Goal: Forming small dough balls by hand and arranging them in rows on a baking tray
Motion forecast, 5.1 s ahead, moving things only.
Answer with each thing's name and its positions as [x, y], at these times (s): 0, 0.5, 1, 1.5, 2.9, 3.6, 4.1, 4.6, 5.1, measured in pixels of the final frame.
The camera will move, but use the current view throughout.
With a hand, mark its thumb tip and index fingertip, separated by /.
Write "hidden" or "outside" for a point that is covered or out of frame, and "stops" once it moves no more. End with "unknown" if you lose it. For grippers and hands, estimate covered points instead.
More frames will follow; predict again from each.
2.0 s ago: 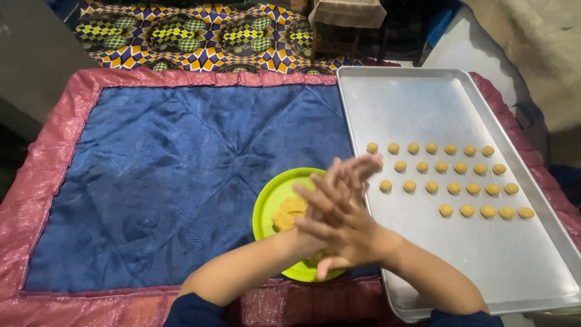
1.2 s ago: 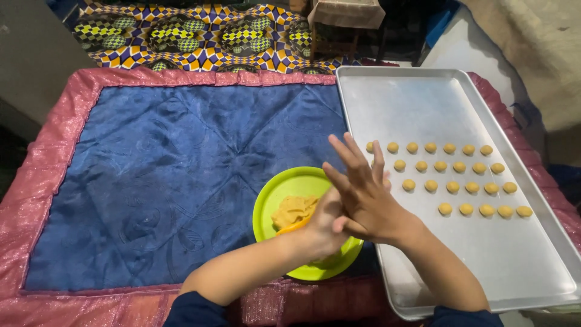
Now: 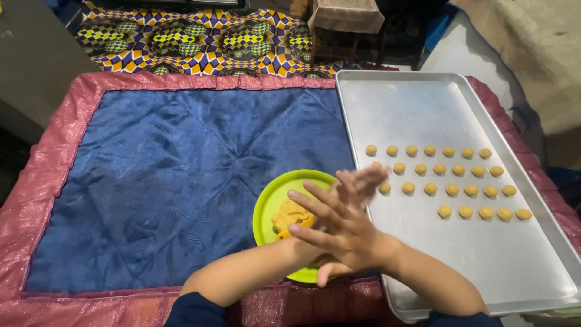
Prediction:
left hand: [333, 182]/[372, 163] [341, 220]/[372, 172] [350, 226]/[389, 190] [320, 242]/[363, 169] [346, 205]/[377, 172] [343, 176]/[374, 163] [358, 187]/[372, 172] [338, 203]/[362, 171] [347, 179]/[368, 171]
right hand: [322, 278]/[287, 223] [333, 277]/[294, 219] [333, 272]/[296, 215] [338, 240]/[314, 181] [332, 254]/[304, 197] [326, 251]/[295, 203] [322, 272]/[287, 220] [326, 273]/[289, 225] [334, 226]/[311, 174]

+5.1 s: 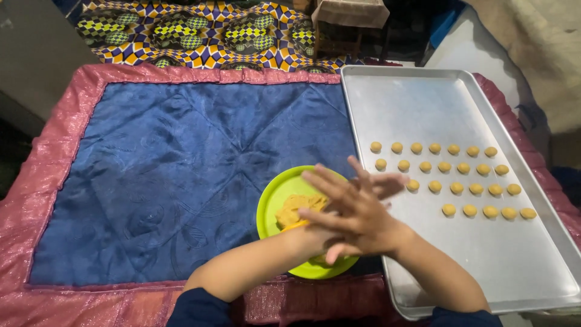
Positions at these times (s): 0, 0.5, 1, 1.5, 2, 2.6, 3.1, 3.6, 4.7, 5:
left hand: [353, 175]/[373, 167] [341, 203]/[367, 177] [352, 216]/[384, 182] [359, 164]/[343, 146] [344, 170]/[379, 154] [377, 199]/[387, 172] [371, 204]/[383, 176] [351, 169]/[375, 172] [379, 212]/[390, 179] [319, 141]/[346, 134]
right hand: [339, 222]/[317, 169] [334, 247]/[303, 200] [335, 233]/[312, 177] [329, 239]/[307, 181] [331, 244]/[306, 184] [328, 255]/[299, 198] [340, 238]/[317, 176] [342, 231]/[320, 166] [332, 233]/[317, 177] [323, 198]/[322, 163]

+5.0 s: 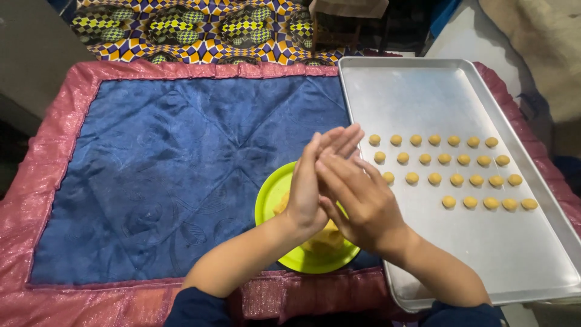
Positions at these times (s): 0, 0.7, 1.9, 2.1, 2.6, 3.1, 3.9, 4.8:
left hand: [314, 136]/[342, 130] [358, 177]/[374, 128] [365, 179]/[383, 139] [366, 183]/[379, 142] [367, 186]/[383, 141] [363, 191]/[379, 143] [366, 185]/[381, 145] [364, 180]/[382, 139]
right hand: [319, 195]/[318, 159] [355, 180]/[370, 166] [356, 181]/[362, 172] [350, 179]/[365, 168] [355, 179]/[355, 173] [352, 182]/[350, 178] [354, 180]/[358, 177] [356, 179]/[366, 174]

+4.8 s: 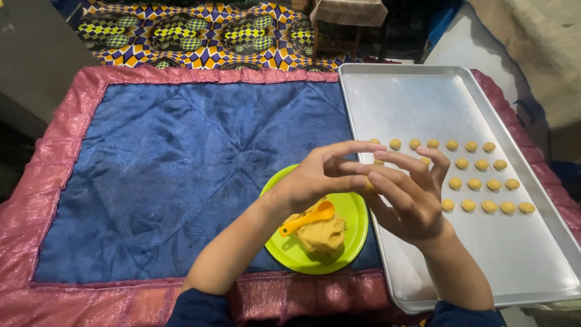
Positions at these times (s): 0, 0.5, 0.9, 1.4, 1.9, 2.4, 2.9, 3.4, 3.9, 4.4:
left hand: [365, 182]/[382, 143] [365, 184]/[375, 148] [362, 183]/[379, 145] [360, 193]/[376, 156] [363, 201]/[376, 153] [358, 208]/[379, 152] [360, 209]/[380, 155] [362, 197]/[380, 159] [362, 187]/[382, 156] [363, 200]/[378, 157]
right hand: [356, 182]/[367, 176] [350, 181]/[379, 175] [357, 179]/[379, 178] [353, 179]/[384, 176] [362, 180]/[376, 189] [364, 183]/[381, 195] [359, 188]/[384, 201] [355, 182]/[384, 192] [358, 182]/[395, 174] [361, 206]/[392, 154]

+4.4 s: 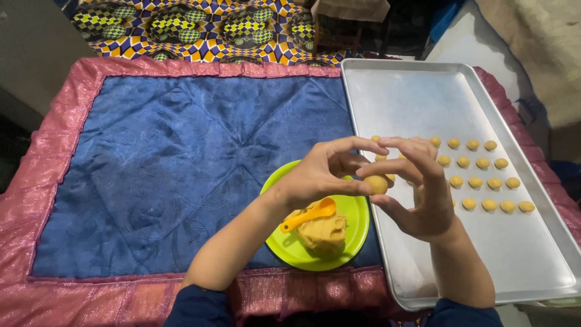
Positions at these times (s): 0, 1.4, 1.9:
right hand: [365, 202]/[399, 149] [359, 182]/[380, 175] [357, 184]/[373, 182]

